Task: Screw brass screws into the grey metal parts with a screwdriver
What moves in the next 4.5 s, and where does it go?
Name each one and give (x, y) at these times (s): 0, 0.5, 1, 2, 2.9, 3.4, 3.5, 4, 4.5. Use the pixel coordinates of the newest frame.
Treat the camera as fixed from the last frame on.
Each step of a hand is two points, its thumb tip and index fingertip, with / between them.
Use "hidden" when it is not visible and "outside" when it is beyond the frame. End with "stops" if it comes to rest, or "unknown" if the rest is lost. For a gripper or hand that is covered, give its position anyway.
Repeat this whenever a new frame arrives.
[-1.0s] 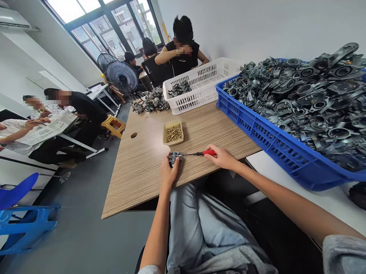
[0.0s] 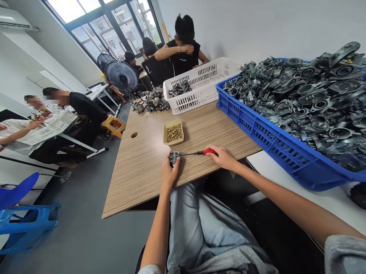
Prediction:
left hand: (178, 158)/(173, 152) (177, 157)/(173, 153) (178, 157)/(172, 151) (178, 159)/(170, 150) (165, 155)/(165, 154) (174, 162)/(167, 155) (176, 167)/(169, 156) (171, 156)/(173, 155) (175, 151)/(174, 155)
right hand: (206, 153)/(205, 154) (205, 155)/(206, 156) (206, 153)/(207, 155) (206, 150)/(210, 156) (207, 149)/(210, 155) (207, 149)/(210, 155) (207, 148)/(211, 155) (209, 145)/(212, 152) (209, 144)/(214, 152)

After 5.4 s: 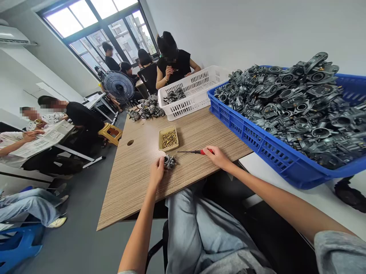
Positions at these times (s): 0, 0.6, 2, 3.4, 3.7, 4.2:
red-handled screwdriver: (197, 151) (197, 152) (195, 157) stops
left hand: (164, 156)/(166, 163) (169, 160)/(167, 154) stops
right hand: (201, 148)/(207, 156) (202, 149)/(208, 156) (201, 156)/(202, 156) stops

